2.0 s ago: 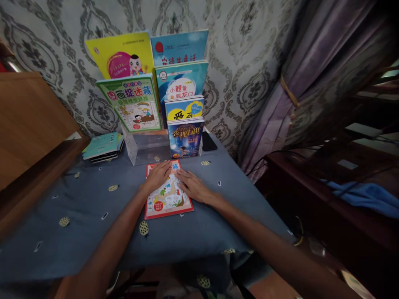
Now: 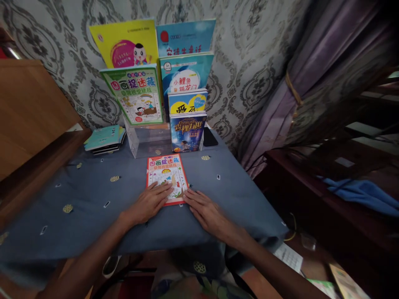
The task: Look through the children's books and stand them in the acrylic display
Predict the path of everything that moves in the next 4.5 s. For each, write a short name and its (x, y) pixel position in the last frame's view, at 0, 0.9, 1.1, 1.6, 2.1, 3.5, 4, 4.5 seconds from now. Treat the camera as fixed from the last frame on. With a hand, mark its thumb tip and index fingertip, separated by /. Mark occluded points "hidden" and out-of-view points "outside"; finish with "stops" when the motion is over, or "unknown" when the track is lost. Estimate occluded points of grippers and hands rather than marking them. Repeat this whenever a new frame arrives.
red-bordered picture puzzle book: (167, 179) (167, 179) (167, 179) (167, 179) (167, 179) (156, 186) stops
left hand: (166, 199)/(176, 190) (197, 228)/(197, 208) (190, 213)/(193, 196) (162, 166)/(162, 160) (158, 165)/(159, 160) (179, 177)/(172, 171) (175, 173)/(172, 176) (170, 171)/(168, 174)
right hand: (191, 208)/(179, 198) (191, 208)/(182, 190) (191, 208)/(184, 188) (174, 187)/(168, 180) (175, 167)/(173, 159) (184, 158)/(179, 158) (187, 156)/(181, 154) (175, 166)/(179, 173)

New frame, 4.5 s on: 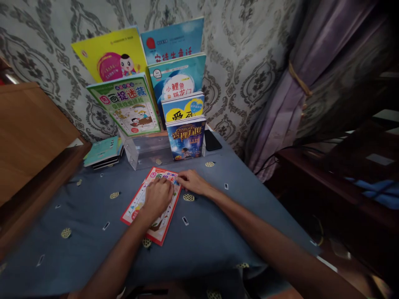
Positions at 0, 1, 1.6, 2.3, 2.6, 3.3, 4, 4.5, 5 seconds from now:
red-bordered picture puzzle book: (153, 203) (161, 193) (161, 190) (160, 190) (160, 190) (160, 191) (160, 168) (170, 211) (170, 212)
left hand: (171, 185)/(169, 187) (155, 182)/(154, 182) (172, 218)/(179, 205) (168, 213)/(175, 214) (161, 218)/(169, 207) (143, 189)/(143, 184) (133, 188)/(139, 178) (150, 208)/(153, 208) (149, 208)/(153, 208)
right hand: (176, 178)/(181, 186) (178, 179)/(173, 172) (177, 179)/(172, 172) (175, 202)/(171, 189) (176, 217)/(172, 188) (178, 218)/(171, 190) (182, 175)/(177, 168) (185, 200)/(175, 201) (167, 188)/(164, 176)

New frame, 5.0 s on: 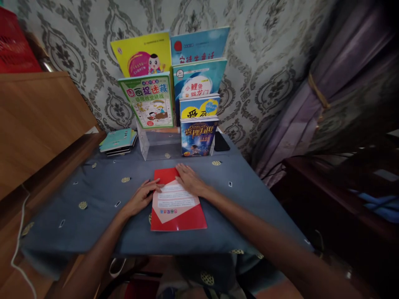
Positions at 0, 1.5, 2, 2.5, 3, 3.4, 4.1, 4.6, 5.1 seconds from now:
red-bordered picture puzzle book: (176, 199) (156, 156) (145, 83) (147, 91) (151, 98) (152, 96) (151, 105) stops
left hand: (159, 193)/(162, 193) (139, 157)/(145, 156) (121, 92)/(128, 89) (129, 99)/(134, 96) (133, 101)/(134, 103) (134, 98)/(134, 103) (135, 109)/(133, 106) (134, 101)/(137, 105) (135, 99)/(136, 105)
right hand: (175, 178)/(173, 168) (175, 157)/(170, 157) (167, 86)/(163, 82) (170, 91)/(166, 87) (171, 95)/(166, 88) (173, 92)/(167, 83) (171, 100)/(166, 91) (168, 101)/(164, 93) (167, 108)/(161, 97)

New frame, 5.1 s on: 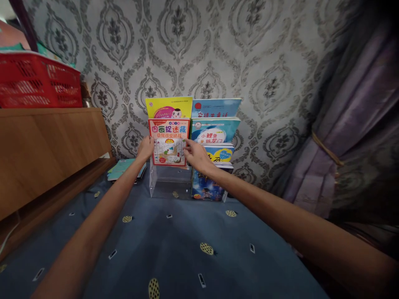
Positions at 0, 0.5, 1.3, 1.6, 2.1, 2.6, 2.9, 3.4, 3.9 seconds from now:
left hand: (153, 136)/(153, 141) (153, 136)/(154, 140) (151, 138)/(154, 141) (151, 138)/(154, 141) (153, 138)/(154, 139) (183, 175)/(186, 167) (198, 175)/(194, 162) stops
right hand: (184, 151)/(179, 140) (170, 216)/(162, 209) (174, 239)/(166, 238) (174, 238)/(166, 236) (173, 238)/(166, 238) (223, 193)/(221, 185) (223, 182)/(229, 170) (221, 181)/(230, 170) (219, 182)/(232, 169)

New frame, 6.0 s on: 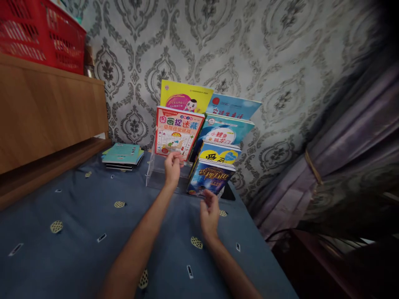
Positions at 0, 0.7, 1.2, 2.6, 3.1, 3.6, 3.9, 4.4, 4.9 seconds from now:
book with teal back and white illustrated front: (122, 154) (122, 154) (121, 152) (122, 212) (146, 219) (174, 219) (168, 221) stops
left hand: (178, 158)/(180, 154) (137, 156)/(137, 151) (127, 163)/(132, 157) (123, 199)/(125, 190) (130, 207)/(121, 205) (143, 216)/(149, 209) (149, 210)/(152, 200) (161, 215)/(163, 204) (171, 213)/(171, 200)
right hand: (202, 199)/(203, 190) (152, 215)/(147, 206) (152, 214)/(145, 209) (160, 215)/(152, 210) (122, 270)/(118, 265) (145, 226)/(140, 216) (159, 213)/(162, 200) (187, 216)/(188, 202) (190, 217)/(188, 203)

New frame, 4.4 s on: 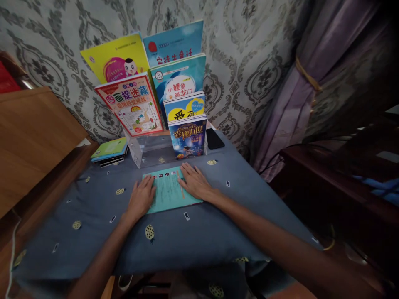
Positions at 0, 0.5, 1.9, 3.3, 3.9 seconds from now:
left hand: (155, 187)/(157, 178) (164, 182)/(163, 172) (150, 182)/(154, 174) (189, 213)/(184, 198) (152, 178)/(149, 194)
right hand: (179, 179)/(179, 167) (182, 178)/(179, 168) (160, 217)/(159, 195) (186, 179)/(183, 172) (190, 193)/(187, 177)

